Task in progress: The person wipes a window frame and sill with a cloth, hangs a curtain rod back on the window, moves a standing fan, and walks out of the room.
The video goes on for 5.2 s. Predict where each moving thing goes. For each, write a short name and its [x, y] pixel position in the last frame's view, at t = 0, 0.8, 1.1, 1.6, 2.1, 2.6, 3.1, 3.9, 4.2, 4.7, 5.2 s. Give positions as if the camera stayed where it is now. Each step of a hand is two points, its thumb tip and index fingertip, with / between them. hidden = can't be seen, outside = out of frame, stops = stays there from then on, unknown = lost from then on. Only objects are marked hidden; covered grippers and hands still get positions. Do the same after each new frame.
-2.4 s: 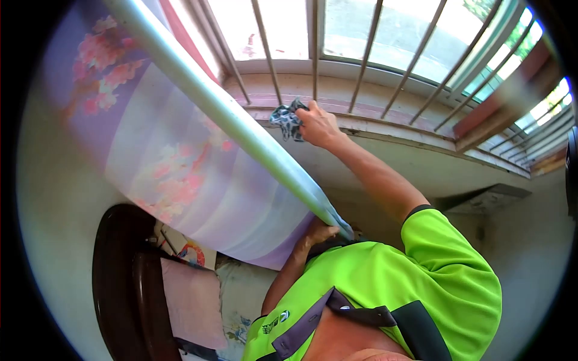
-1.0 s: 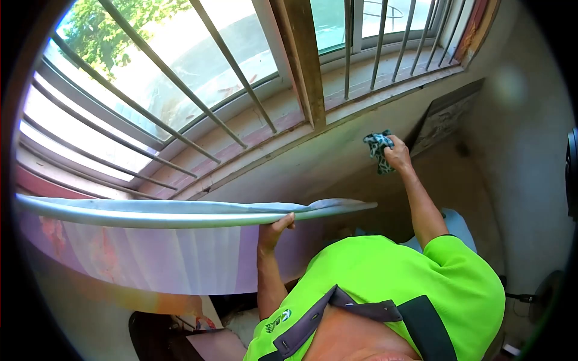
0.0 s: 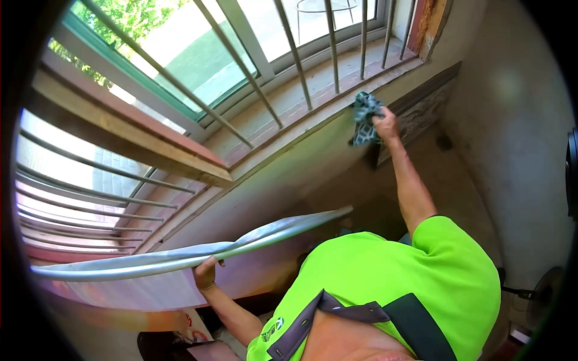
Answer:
green and white patterned cloth: [365, 117] [373, 99] [399, 97] [381, 135] [385, 130] [444, 62] [446, 58] [437, 47] [458, 57] [490, 57] [486, 69]
purple floral curtain on a rod: [172, 284] [176, 277] [172, 275] [159, 275] [150, 280] [227, 191] [240, 225] [304, 186] [357, 186] [411, 137] [489, 77]
left hand: [212, 259]/[207, 248] [210, 247]/[205, 231] [197, 249]/[192, 231] [179, 252]/[176, 231] [163, 253]/[162, 234] [129, 168]/[147, 110] [166, 123]/[201, 106] [460, 125]/[448, 127] [475, 87]/[460, 83] [500, 58]/[493, 55] unknown
right hand: [373, 117]/[375, 112] [383, 104]/[384, 97] [405, 94]/[408, 90] [389, 125]/[387, 112] [392, 135]/[390, 124] [453, 72]/[451, 65] [453, 72]/[449, 63] [447, 64]/[441, 58] [465, 63]/[463, 66] [496, 55]/[490, 48] [491, 67]/[488, 68]

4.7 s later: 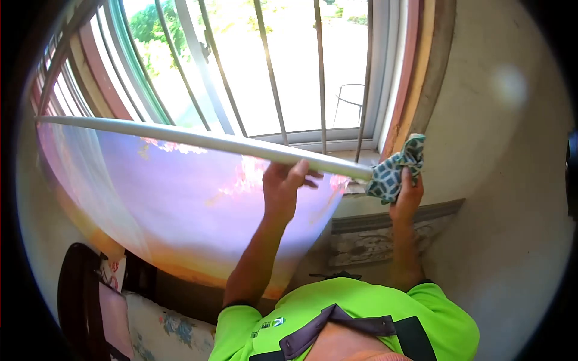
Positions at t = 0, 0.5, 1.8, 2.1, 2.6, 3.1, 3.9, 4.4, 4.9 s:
green and white patterned cloth: [396, 171] [404, 190] [391, 208] [389, 211] [386, 218] [382, 222] [340, 239] [315, 263] [284, 263]
purple floral curtain on a rod: [194, 194] [239, 174] [292, 136] [289, 134] [289, 135] [288, 136] [276, 154] stops
left hand: [302, 161]/[307, 159] [344, 71]/[345, 72] outside outside outside outside [250, 174]/[230, 167] [298, 251]/[287, 244] [273, 267]/[274, 263]
right hand: [405, 169]/[405, 161] [413, 188]/[413, 188] [396, 207]/[396, 209] [394, 212]/[394, 213] [391, 218]/[392, 221] [388, 222]/[389, 224] [342, 235]/[346, 230] [322, 257]/[321, 255] [286, 256]/[286, 256]

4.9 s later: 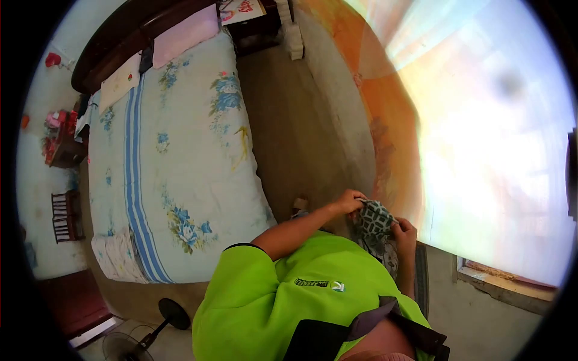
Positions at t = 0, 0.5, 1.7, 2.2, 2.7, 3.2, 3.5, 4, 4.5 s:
green and white patterned cloth: [376, 220] [359, 183] [325, 213] [334, 176] [329, 124] [321, 97] [313, 89] [308, 90] [302, 89]
left hand: [362, 204]/[366, 201] [332, 181]/[328, 163] [324, 231]/[324, 234] [257, 233]/[271, 218] [222, 158]/[229, 149] [186, 143]/[190, 145] [173, 112]/[170, 119] [275, 73]/[279, 74] [234, 71]/[232, 71]
right hand: [391, 223]/[389, 221] [374, 187]/[372, 190] [340, 205]/[338, 201] [342, 170]/[342, 172] [336, 121]/[336, 123] [329, 95]/[329, 98] [321, 86]/[322, 90] [315, 86]/[316, 90] [308, 84]/[310, 88]

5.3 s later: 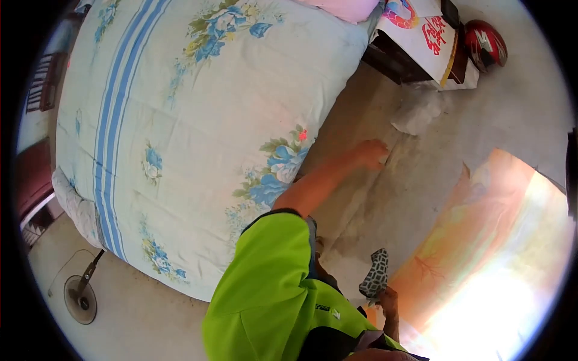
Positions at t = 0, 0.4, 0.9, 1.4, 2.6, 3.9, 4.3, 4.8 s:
green and white patterned cloth: [375, 274] [364, 282] [364, 282] [381, 273] [310, 301] [220, 356] outside [165, 352]
left hand: [375, 156]/[377, 143] [350, 154]/[352, 148] [328, 193]/[326, 186] [342, 270]/[338, 262] [282, 335]/[278, 327] [217, 358]/[221, 355] [197, 360]/[197, 357] [163, 353]/[162, 348]
right hand: [379, 291]/[377, 290] [372, 293]/[370, 295] [372, 291]/[369, 292] [383, 282]/[380, 282] [323, 306]/[325, 301] [219, 350]/[218, 345] outside [166, 353]/[162, 350]

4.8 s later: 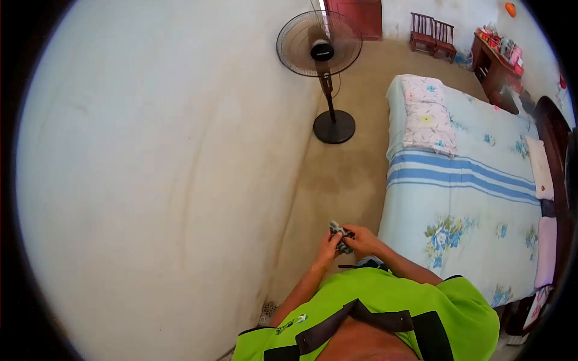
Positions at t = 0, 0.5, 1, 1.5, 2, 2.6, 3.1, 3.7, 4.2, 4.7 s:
green and white patterned cloth: [340, 236] [363, 145] [376, 98] [377, 65] [363, 34] [326, 34] [360, 53] [366, 63] [372, 54] [365, 44]
black standing fan: [322, 60] [322, 60] [322, 60] [322, 60] [322, 60] [322, 60] [322, 60] [317, 61] [315, 71] [312, 73]
left hand: [339, 233]/[341, 229] [362, 144]/[361, 144] [345, 113]/[345, 115] [332, 108]/[333, 112] [357, 64]/[357, 67] [357, 62]/[356, 65] [365, 49]/[365, 54] [366, 63]/[361, 67] [375, 52]/[374, 55] [366, 42]/[366, 45]
right hand: [346, 240]/[340, 228] [369, 154]/[365, 137] [377, 101]/[378, 95] [378, 65]/[377, 63] [364, 33]/[362, 32] [328, 34]/[325, 32] [359, 54]/[354, 58] [325, 47]/[318, 49] [322, 58]/[315, 59] [322, 64]/[311, 64]

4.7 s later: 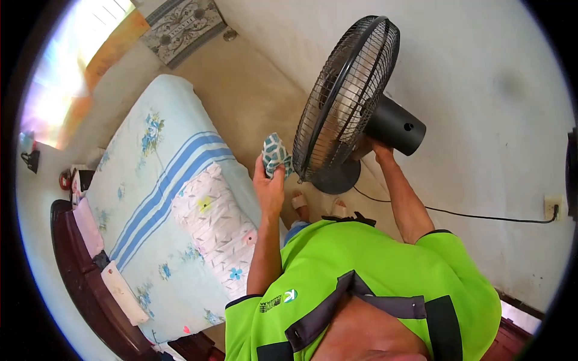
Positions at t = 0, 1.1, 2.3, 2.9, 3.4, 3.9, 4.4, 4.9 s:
green and white patterned cloth: [275, 155] [305, 178] [313, 183] [318, 205] [371, 225] [394, 244] [396, 258] [399, 265]
black standing fan: [354, 110] [339, 110] [346, 110] [343, 89] [337, 71] stops
left hand: [281, 166]/[272, 153] [305, 190]/[300, 164] [312, 195]/[308, 169] [322, 212]/[315, 199] [382, 228]/[368, 222] [403, 244]/[392, 245] [403, 258]/[396, 259] [406, 265]/[397, 267]
right hand: [364, 136]/[377, 125] [357, 118]/[354, 105] [387, 153]/[387, 141] [384, 160]/[378, 150] [367, 130]/[370, 121] [343, 130]/[354, 123] [333, 125]/[341, 124] [339, 127]/[344, 124]

